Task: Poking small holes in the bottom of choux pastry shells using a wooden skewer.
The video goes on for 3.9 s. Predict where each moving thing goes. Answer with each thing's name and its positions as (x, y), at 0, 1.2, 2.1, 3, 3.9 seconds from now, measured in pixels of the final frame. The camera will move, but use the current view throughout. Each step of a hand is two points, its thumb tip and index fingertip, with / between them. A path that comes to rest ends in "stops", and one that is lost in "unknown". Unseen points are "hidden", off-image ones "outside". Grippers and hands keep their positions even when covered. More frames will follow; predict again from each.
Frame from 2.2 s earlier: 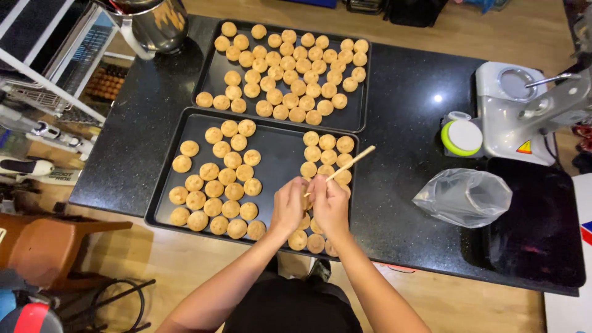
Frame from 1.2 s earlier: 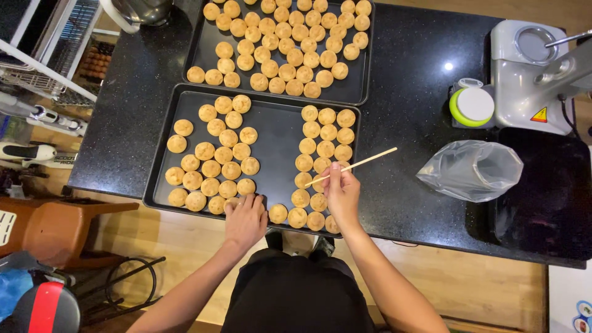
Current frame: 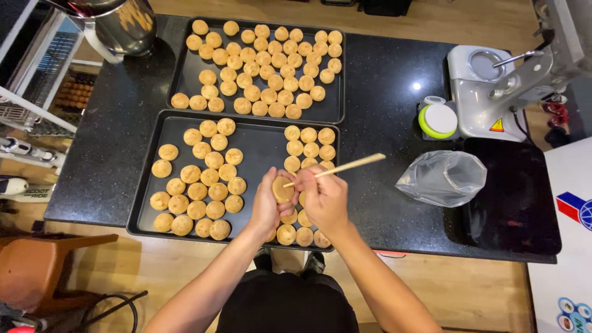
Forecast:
wooden skewer: (335, 170) (339, 170) (333, 194) (325, 183) (323, 192)
round choux pastry shell: (282, 189) (294, 194) (288, 197) (266, 208) (266, 208)
round choux pastry shell: (234, 203) (234, 203) (234, 203) (241, 197) (287, 193)
left hand: (271, 169)/(290, 182) (286, 175)/(299, 187) (276, 180)/(291, 193) (253, 192)/(244, 183) (275, 173)/(292, 185)
right hand: (303, 173)/(297, 184) (312, 177)/(303, 191) (307, 189)/(297, 199) (304, 183)/(298, 192) (297, 185)/(293, 193)

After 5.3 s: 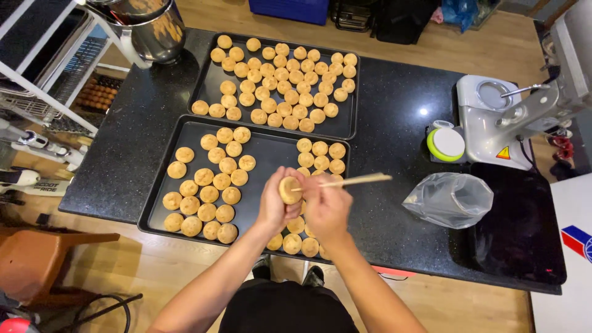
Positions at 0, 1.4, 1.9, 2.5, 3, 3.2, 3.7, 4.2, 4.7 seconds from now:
wooden skewer: (340, 183) (373, 184) (365, 165) (347, 197) (347, 168) (356, 182) (366, 180) (349, 166) (338, 170)
round choux pastry shell: (247, 163) (250, 155) (281, 168) (309, 183) (307, 189) (296, 176) (287, 169) stops
round choux pastry shell: (239, 178) (239, 178) (239, 178) (239, 178) (239, 178) (239, 178) (239, 178) (238, 177) (298, 179)
left hand: (279, 167)/(299, 181) (275, 159)/(261, 150) (272, 151)/(288, 162) (304, 162)/(315, 178) (301, 166)/(313, 185) (290, 154)/(298, 169) (278, 153)/(267, 150) (255, 176)/(248, 168) (291, 161)/(309, 172)
right hand: (319, 179)/(312, 185) (353, 179)/(341, 189) (335, 162)/(325, 173) (316, 183)/(314, 186) (318, 176)/(313, 186) (334, 172)/(322, 179) (343, 174)/(333, 184) (328, 164)/(319, 175) (310, 169)/(308, 171)

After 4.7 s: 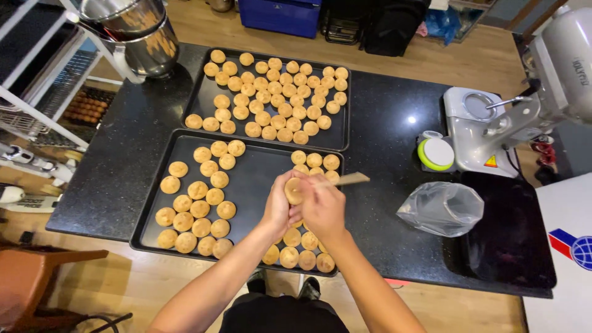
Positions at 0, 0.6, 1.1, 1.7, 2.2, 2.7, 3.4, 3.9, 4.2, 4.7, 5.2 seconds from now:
wooden skewer: (335, 182) (341, 191) (357, 175) (359, 170) (354, 164) (362, 180) (371, 184) (355, 175) (334, 178) (315, 167) (301, 182)
round choux pastry shell: (294, 191) (297, 193) (280, 163) (283, 168) stops
round choux pastry shell: (236, 148) (236, 148) (236, 148) (232, 142) (303, 178) (309, 190) (279, 148) stops
round choux pastry shell: (227, 162) (227, 162) (227, 162) (227, 162) (227, 162) (227, 162) (227, 162) (223, 158) (231, 163) (258, 170) (258, 187)
round choux pastry shell: (219, 179) (219, 179) (219, 179) (219, 179) (219, 179) (219, 179) (219, 179) (231, 183) (239, 186) (255, 191) (251, 216)
left hand: (288, 174)/(305, 184) (287, 175)/(301, 185) (285, 147)/(274, 144) (247, 144)/(238, 125) (297, 151)/(316, 164) (303, 168)/(318, 181) (286, 142)/(273, 135) (237, 154)/(226, 146) (241, 163)/(232, 150) (243, 154)/(256, 161) (240, 174)/(261, 176)
right hand: (307, 182)/(305, 184) (311, 181)/(305, 189) (336, 168)/(327, 180) (338, 168)/(330, 179) (337, 158)/(325, 165) (331, 180)/(321, 187) (350, 178)/(340, 189) (335, 173)/(325, 183) (314, 176)/(306, 187) (287, 164)/(281, 174) (269, 174)/(264, 183)

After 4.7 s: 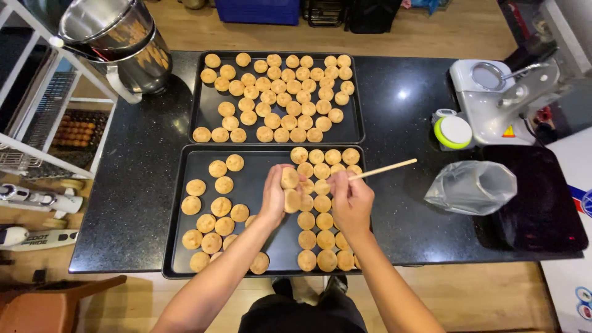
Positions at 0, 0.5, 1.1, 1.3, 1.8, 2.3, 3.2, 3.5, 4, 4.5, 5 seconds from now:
wooden skewer: (370, 173) (371, 194) (375, 191) (375, 213) (369, 229) (333, 237) (352, 222) (352, 222) (352, 221) (351, 217) (376, 204)
round choux pastry shell: (290, 178) (304, 197) (322, 217) (320, 220) (310, 218) (298, 215) (286, 231) stops
round choux pastry shell: (291, 200) (303, 227) (319, 246) (318, 249) (310, 244) (297, 245) (285, 253) stops
round choux pastry shell: (252, 222) (252, 222) (252, 222) (252, 222) (252, 222) (252, 222) (252, 222) (252, 222) (252, 222) (253, 207) (282, 207)
round choux pastry shell: (259, 263) (259, 263) (259, 263) (259, 263) (259, 263) (259, 263) hidden hidden (250, 236) (264, 235) (282, 235)
left hand: (277, 165)/(290, 169) (291, 189)/(313, 188) (324, 212)/(335, 211) (319, 211)/(330, 210) (304, 215)/(324, 212) (287, 205)/(302, 207) (274, 233)/(263, 218) (255, 228)/(242, 213) (260, 239)/(245, 222) (272, 213)/(260, 200) (268, 202)/(285, 193)
right hand: (340, 173)/(332, 184) (335, 189)/(328, 198) (345, 204)/(341, 216) (350, 220)/(342, 221) (341, 236)/(337, 245) (317, 240)/(313, 245) (335, 222)/(325, 234) (335, 222)/(326, 234) (335, 221)/(326, 232) (335, 217)/(326, 229) (341, 199)/(330, 208)

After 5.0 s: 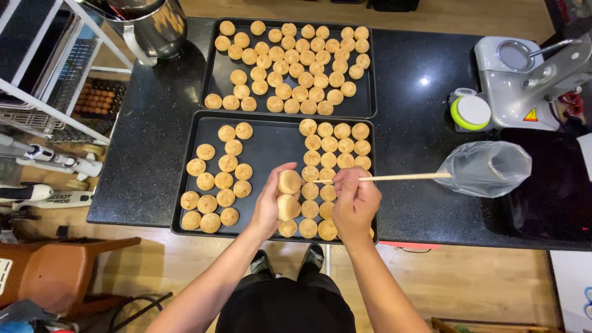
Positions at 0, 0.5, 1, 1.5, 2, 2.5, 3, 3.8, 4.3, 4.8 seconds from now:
wooden skewer: (382, 179) (348, 178) (350, 165) (339, 185) (358, 198) (347, 199) (355, 182) (353, 173) (349, 174) (357, 175)
round choux pastry shell: (290, 181) (297, 183) (299, 182) (294, 182) (305, 183) (308, 186) (302, 178) (291, 170) stops
round choux pastry shell: (288, 206) (290, 214) (294, 210) (290, 207) (300, 210) (311, 212) (304, 197) (289, 180) (291, 186) (292, 187)
left hand: (275, 173)/(293, 165) (282, 174)/(303, 169) (285, 175)/(306, 173) (279, 175)/(300, 173) (291, 179)/(311, 175) (297, 181)/(311, 176) (293, 170)/(307, 169) (285, 191)/(271, 177) (294, 186)/(281, 175) (283, 177)/(267, 169)
right hand: (347, 171)/(335, 180) (306, 180)/(302, 188) (325, 167)/(313, 180) (314, 188)/(308, 197) (320, 201)/(313, 209) (326, 202)/(322, 208) (330, 179)/(319, 191) (337, 170)/(326, 181) (332, 173)/(322, 185) (340, 173)/(329, 185)

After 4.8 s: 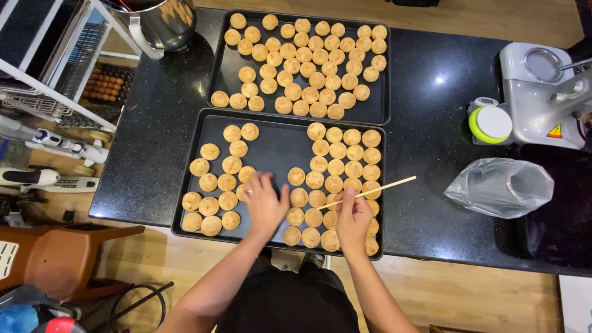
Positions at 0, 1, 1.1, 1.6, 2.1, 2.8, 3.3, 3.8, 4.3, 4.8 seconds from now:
wooden skewer: (366, 193) (357, 174) (335, 171) (354, 170) (383, 199) (339, 195) (376, 196) (368, 169) (362, 162) (358, 154)
round choux pastry shell: (247, 174) (292, 183) (295, 184) (300, 185) (294, 175) (294, 170) (295, 137) (300, 140) stops
round choux pastry shell: (242, 192) (292, 212) (294, 213) (298, 212) (293, 199) (295, 192) (295, 154) stops
round choux pastry shell: (250, 131) (250, 131) (250, 131) (250, 131) (250, 131) (250, 131) (250, 131) (253, 135) (259, 142) (266, 153)
left hand: (288, 188)/(272, 178) (274, 170)/(299, 173) (280, 173)/(301, 175) (291, 173)/(306, 178) (281, 165)/(301, 166) (283, 160)/(296, 160) (310, 134)/(295, 130) (264, 139)/(257, 121) (269, 144)/(261, 127) (273, 157)/(266, 138)
right hand: (349, 190)/(336, 201) (327, 169)/(315, 179) (311, 174)/(304, 184) (315, 175)/(308, 185) (349, 185)/(337, 199) (305, 187)/(301, 193) (348, 185)/(339, 191) (345, 164)/(336, 173) (339, 159)/(329, 170) (333, 155)/(324, 166)

